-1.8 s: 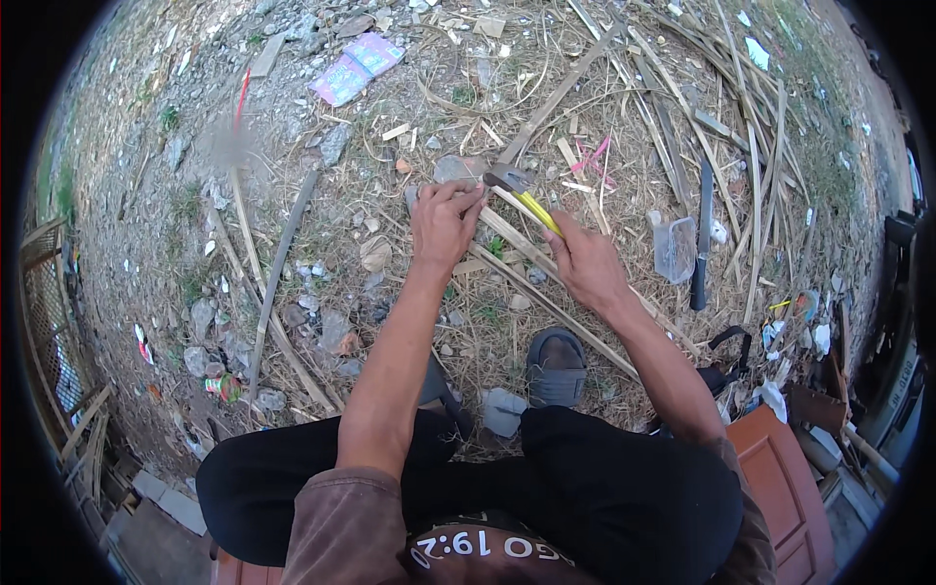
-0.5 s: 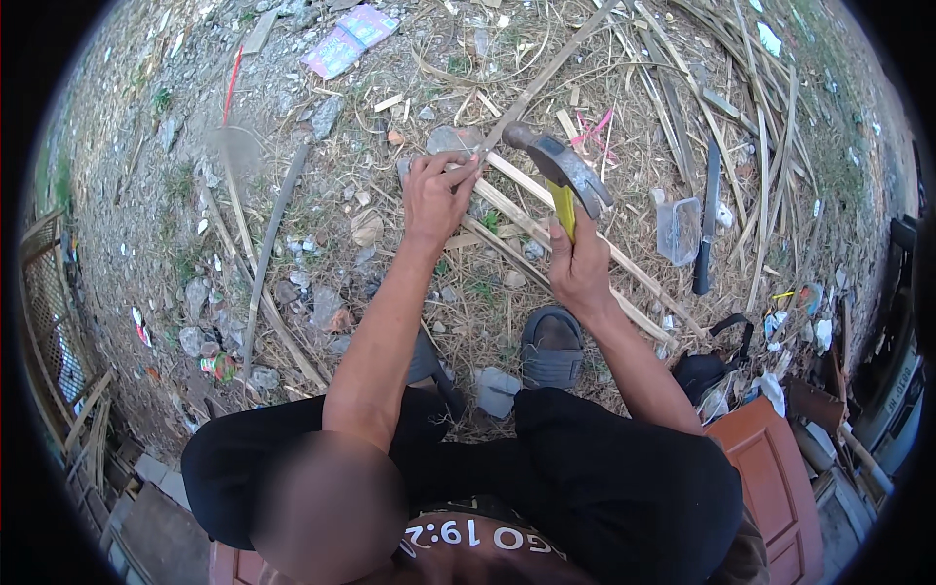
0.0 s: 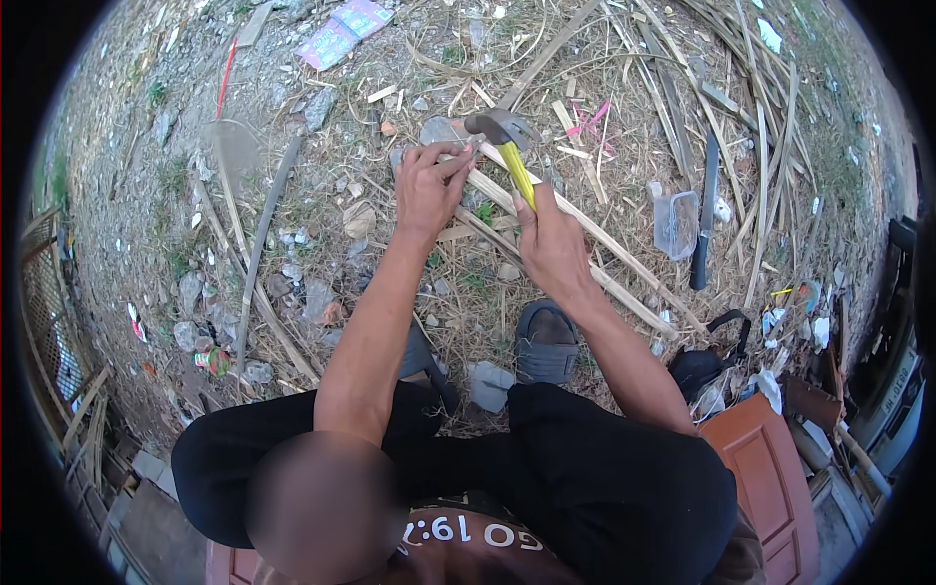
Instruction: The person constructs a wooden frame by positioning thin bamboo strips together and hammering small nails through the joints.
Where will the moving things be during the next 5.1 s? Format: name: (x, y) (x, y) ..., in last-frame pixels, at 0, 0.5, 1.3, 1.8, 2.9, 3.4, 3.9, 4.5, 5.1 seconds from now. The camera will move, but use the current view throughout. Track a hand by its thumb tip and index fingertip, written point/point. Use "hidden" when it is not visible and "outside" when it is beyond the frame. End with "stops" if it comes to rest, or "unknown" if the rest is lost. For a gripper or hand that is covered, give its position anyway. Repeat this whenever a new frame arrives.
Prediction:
yellow-handled claw hammer: (519, 175) (592, 192) (604, 232) (608, 240) (594, 246) (600, 245) (575, 230) (550, 227) (533, 227)
bamboo strip frame: (509, 205) (523, 216) (536, 229) (540, 231) (508, 220) (516, 220) (518, 221) (517, 216) (513, 207)
left hand: (468, 168)/(469, 155) (470, 165)/(469, 153) (482, 177)/(471, 139) (483, 177)/(480, 160) (459, 168)/(451, 144) (469, 173)/(460, 145) (475, 179)/(469, 151) (480, 181)/(471, 151) (484, 182)/(473, 152)
right hand: (520, 204)/(532, 207) (572, 217)/(592, 220) (598, 250)/(614, 241) (603, 259)/(614, 244) (592, 260)/(600, 246) (600, 259)/(607, 247) (571, 254)/(577, 249) (533, 226)/(528, 236) (516, 229)/(514, 239)

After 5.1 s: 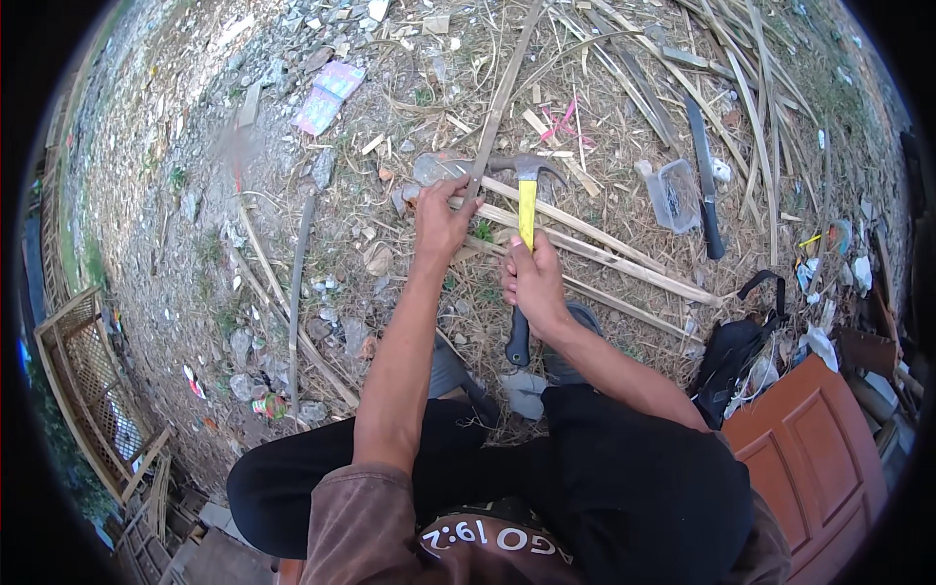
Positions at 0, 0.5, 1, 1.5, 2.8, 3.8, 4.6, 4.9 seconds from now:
yellow-handled claw hammer: (526, 234) (548, 228) (542, 181) (580, 211) (497, 244) (513, 243) (605, 247) (693, 297)
bamboo strip frame: (512, 221) (515, 221) (536, 233) (532, 229) (536, 231) (543, 230) (527, 231) (540, 235)
left hand: (479, 204)/(463, 179) (477, 206)/(464, 179) (474, 207)/(465, 179) (480, 206)/(467, 181) (475, 203)/(463, 182) (477, 201)/(461, 180) (459, 197)/(448, 177) (455, 191)/(446, 172)
right hand: (510, 240)/(512, 249) (571, 224)/(562, 211) (565, 176)/(545, 172) (565, 214)/(566, 222) (489, 238)/(486, 245) (502, 228)/(493, 237) (584, 262)/(597, 262) (680, 299)/(687, 298)

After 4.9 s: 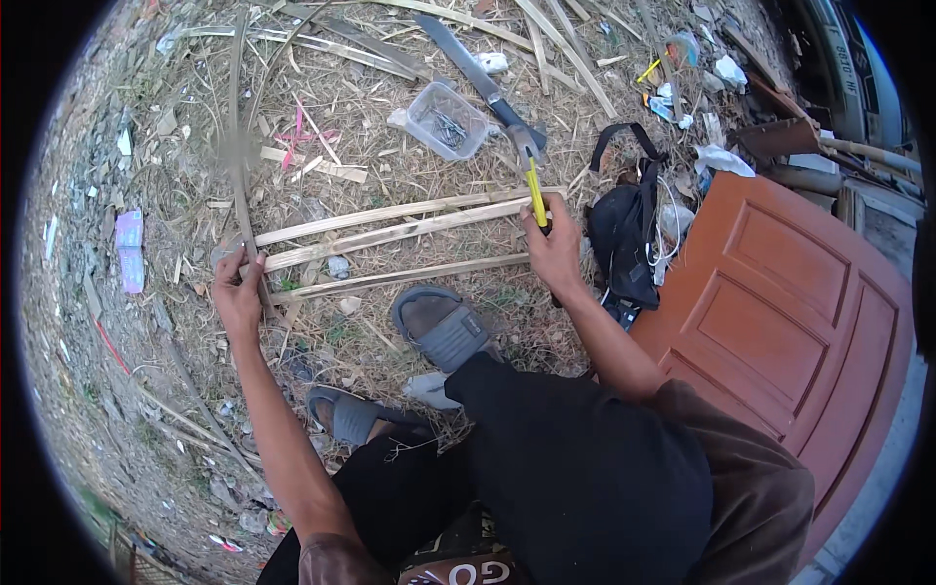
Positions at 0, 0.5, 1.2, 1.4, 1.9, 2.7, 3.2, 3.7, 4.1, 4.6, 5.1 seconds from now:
yellow-handled claw hammer: (538, 202) (576, 199) (585, 207) (584, 213) (586, 192) (594, 196) (592, 205) (590, 203) (594, 202) (598, 196) (587, 196)
right hand: (525, 213)/(534, 206) (562, 197)/(569, 191) (568, 211)/(575, 209) (568, 216)/(574, 209) (571, 194)/(577, 184) stops

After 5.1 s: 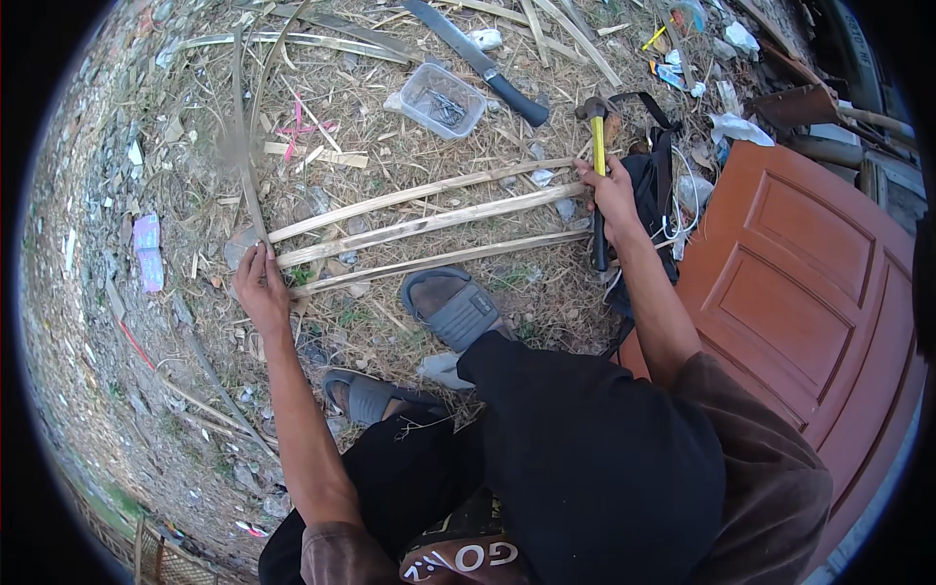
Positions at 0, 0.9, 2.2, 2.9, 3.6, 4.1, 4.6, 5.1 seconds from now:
yellow-handled claw hammer: (600, 170) (609, 155) (374, 207) (307, 221) (317, 220) (341, 177) (394, 179) (246, 92)
bamboo strip frame: (377, 237) (367, 233) (360, 230) (339, 236) (345, 234) (352, 232) (359, 229) (362, 228)
left hand: (270, 254)/(262, 243) (286, 245)/(271, 240) (291, 241)/(268, 237) (294, 238)/(270, 240) (292, 239)/(267, 240) (292, 241)/(266, 240) (284, 245)/(265, 241) (296, 261)/(277, 285)
right hand: (586, 173)/(589, 163) (592, 164)/(592, 154) (386, 221)/(384, 203) (323, 235)/(332, 222) (325, 236)/(336, 223) (335, 196)/(360, 196) (394, 194)/(414, 206) (227, 121)/(274, 113)

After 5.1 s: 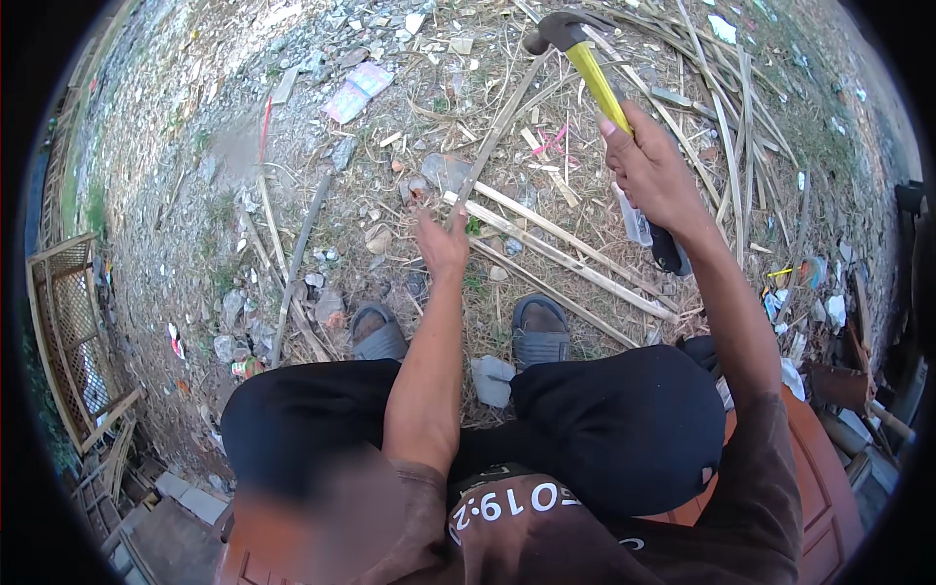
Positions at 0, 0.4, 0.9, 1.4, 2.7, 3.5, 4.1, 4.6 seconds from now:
yellow-handled claw hammer: (614, 117) (510, 109) (508, 229) (487, 227) (478, 223) (494, 222) (497, 220) (498, 213)
left hand: (463, 213)/(429, 213) (467, 213)/(452, 215) (471, 207)/(457, 212) (463, 208)/(458, 213) (465, 208)/(457, 210) stops
right hand: (599, 120)/(607, 139) (496, 117)/(516, 123) (498, 229)/(506, 231) (479, 232)/(485, 239) (468, 227)/(476, 236) (482, 225)/(490, 233) (485, 226)/(494, 234) (483, 218)/(492, 227)

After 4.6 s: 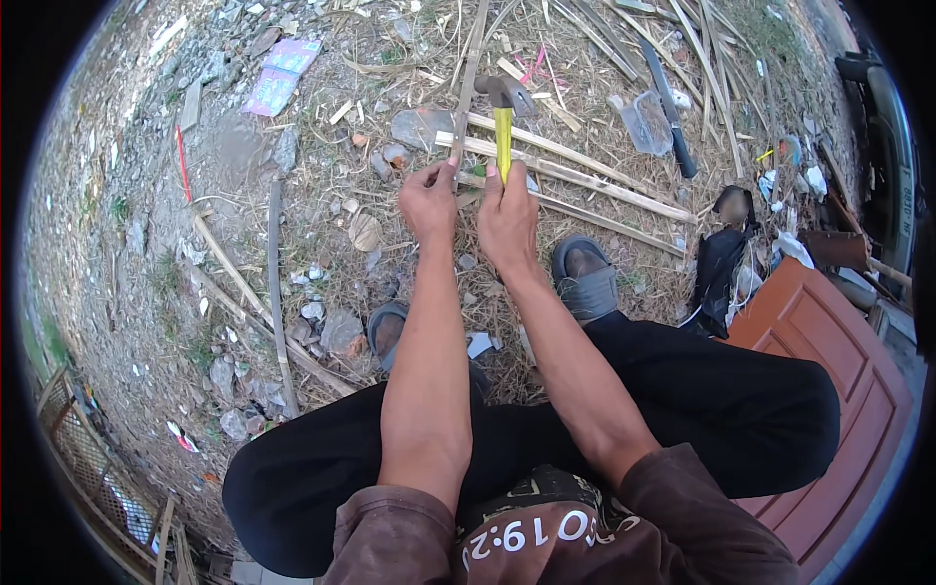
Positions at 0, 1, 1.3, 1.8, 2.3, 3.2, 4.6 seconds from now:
yellow-handled claw hammer: (503, 161) (533, 139) (598, 26) hidden hidden (635, 92) (519, 152)
bamboo strip frame: (532, 164) (556, 160) (576, 94) (802, 3) hidden (398, 119) (411, 171)
left hand: (452, 163)/(442, 167) (472, 142)/(477, 156) (542, 87)/(546, 102) (880, 175)/(844, 123) unknown
right hand: (489, 171)/(498, 178) (517, 141)/(520, 152) (550, 26)/(578, 39) unknown

